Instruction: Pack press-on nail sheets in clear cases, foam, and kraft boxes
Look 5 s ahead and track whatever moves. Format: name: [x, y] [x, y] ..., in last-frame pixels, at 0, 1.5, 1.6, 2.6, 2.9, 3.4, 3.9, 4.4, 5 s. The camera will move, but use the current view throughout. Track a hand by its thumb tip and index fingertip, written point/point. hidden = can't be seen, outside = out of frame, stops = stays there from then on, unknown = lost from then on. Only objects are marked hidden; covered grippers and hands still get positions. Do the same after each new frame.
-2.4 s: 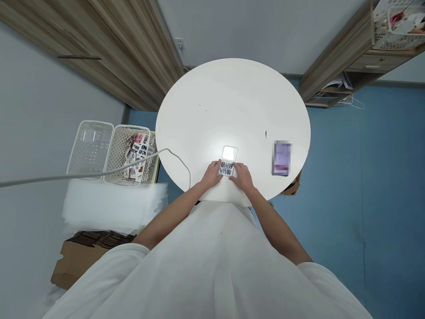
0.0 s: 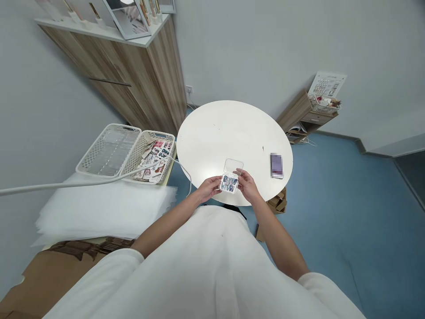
clear plastic case of press-on nails: [229, 182] [237, 179] [238, 180] [246, 181] [244, 181] [216, 174] [192, 159] [189, 154] [188, 152]
left hand: [222, 181]/[224, 179] [236, 185]/[233, 184] [236, 185]/[234, 184] [242, 188]/[236, 181] [240, 189]/[235, 180] [217, 182]/[210, 172] [193, 166]/[187, 159] [190, 162]/[185, 155] [188, 162]/[182, 154]
right hand: [238, 176]/[236, 171] [243, 185]/[245, 179] [244, 184]/[245, 179] [252, 187]/[252, 180] [250, 186]/[250, 179] [223, 181]/[224, 172] [195, 166]/[199, 158] [191, 161]/[194, 154] [190, 162]/[198, 153]

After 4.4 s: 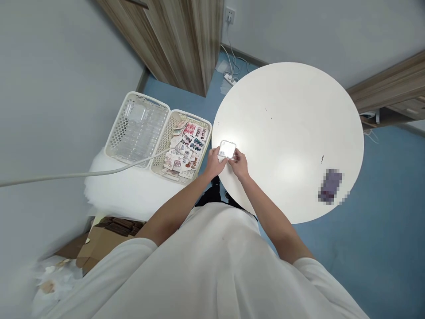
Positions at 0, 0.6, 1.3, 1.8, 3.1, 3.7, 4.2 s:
white foam wrapping sheet: [133, 189] [133, 189] [133, 189] [133, 189] [138, 190] [138, 192] [137, 200]
left hand: [226, 159]/[221, 147] [224, 160]/[218, 146] [214, 196]/[209, 188] [189, 220]/[183, 214] [160, 193]/[162, 190] [154, 199]/[158, 197] [154, 209]/[153, 205]
right hand: [229, 160]/[232, 149] [227, 162]/[237, 148] [233, 188]/[232, 174] [200, 208]/[196, 202] [172, 200]/[161, 192] [162, 196]/[158, 183] [163, 195]/[154, 188]

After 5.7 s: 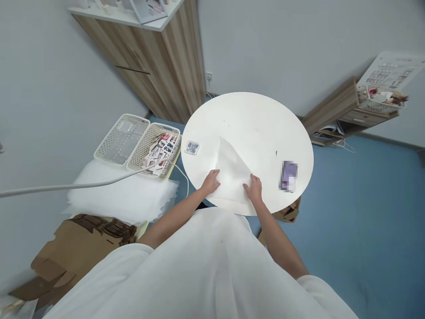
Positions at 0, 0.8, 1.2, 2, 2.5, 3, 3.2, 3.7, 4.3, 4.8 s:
clear plastic case of press-on nails: [192, 148] [192, 148] [192, 148] [194, 149] [220, 166] [235, 188] stops
left hand: [219, 183]/[220, 171] [223, 188]/[226, 176] [224, 188]/[226, 176] [192, 157]/[188, 148] [213, 175]/[215, 164] [227, 198]/[229, 186] [227, 199]/[228, 187] [225, 199]/[231, 190] [226, 198]/[232, 189] [228, 192]/[232, 188]
right hand: [246, 184]/[250, 175] [242, 190]/[242, 181] [243, 190]/[243, 181] [195, 162]/[200, 152] [223, 176]/[226, 168] [241, 201]/[237, 191] [240, 201]/[236, 192] [233, 199]/[232, 187] [235, 194]/[235, 190] [238, 195]/[236, 190]

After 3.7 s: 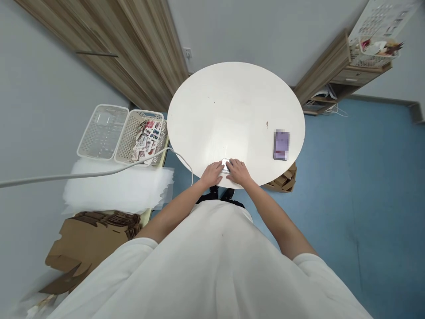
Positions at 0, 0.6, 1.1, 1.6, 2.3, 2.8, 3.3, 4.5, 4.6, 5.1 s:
clear plastic case of press-on nails: [225, 166] [225, 165] [227, 165] hidden hidden hidden hidden [222, 154] [223, 153] [228, 153]
left hand: [220, 177]/[225, 167] [222, 175]/[225, 166] [222, 169]/[226, 165] [222, 154]/[225, 153] [226, 165]/[230, 152] [223, 170]/[227, 157] [219, 173]/[224, 160] [209, 153]/[207, 155] [208, 153]/[207, 152] [221, 160]/[225, 151]
right hand: [228, 175]/[226, 164] [230, 170]/[229, 167] [232, 170]/[230, 166] [237, 155]/[234, 154] [236, 152]/[232, 154] [223, 173]/[223, 161] [225, 175]/[222, 163] [233, 150]/[231, 152] [233, 150]/[232, 150] [235, 157]/[246, 150]

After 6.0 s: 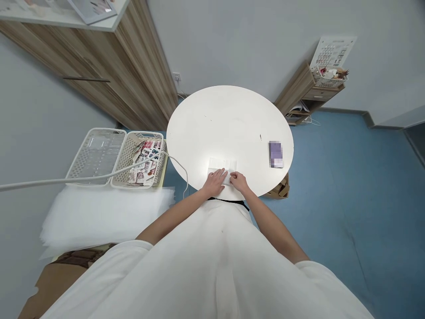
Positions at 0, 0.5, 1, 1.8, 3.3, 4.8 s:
white foam wrapping sheet: [222, 172] [222, 173] [214, 175] [219, 173] [224, 178] [227, 175]
left hand: [223, 187]/[229, 175] [221, 190]/[223, 178] [208, 179]/[203, 178] [221, 186]/[223, 185] [220, 181]/[221, 178] [220, 182]/[218, 178]
right hand: [231, 179]/[229, 175] [228, 184]/[229, 170] [222, 187]/[221, 173] [223, 181]/[221, 173] unknown

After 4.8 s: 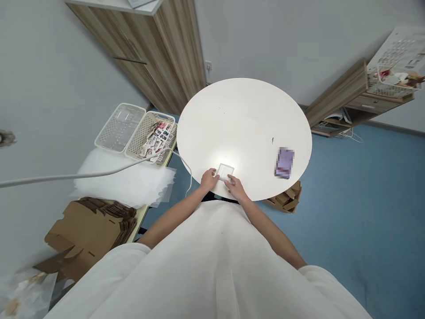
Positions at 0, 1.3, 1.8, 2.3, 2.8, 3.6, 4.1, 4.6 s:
white foam wrapping sheet: [225, 172] [186, 134] stops
flat kraft box blank: [86, 235] [86, 235] [86, 235] [86, 235] [86, 235] [105, 225] [104, 226] [97, 228]
left hand: [217, 176]/[216, 172] [184, 147]/[183, 139] [184, 149]/[182, 139] [178, 168]/[177, 160] [160, 192]/[158, 187] [117, 248]/[114, 244] [106, 249]/[115, 247] [93, 259]/[100, 253]
right hand: [226, 181]/[227, 176] [186, 148]/[191, 140] [186, 150]/[193, 140] [191, 164]/[193, 159] [171, 192]/[170, 191] [121, 224]/[117, 221] [114, 227]/[105, 219] [106, 249]/[108, 234]

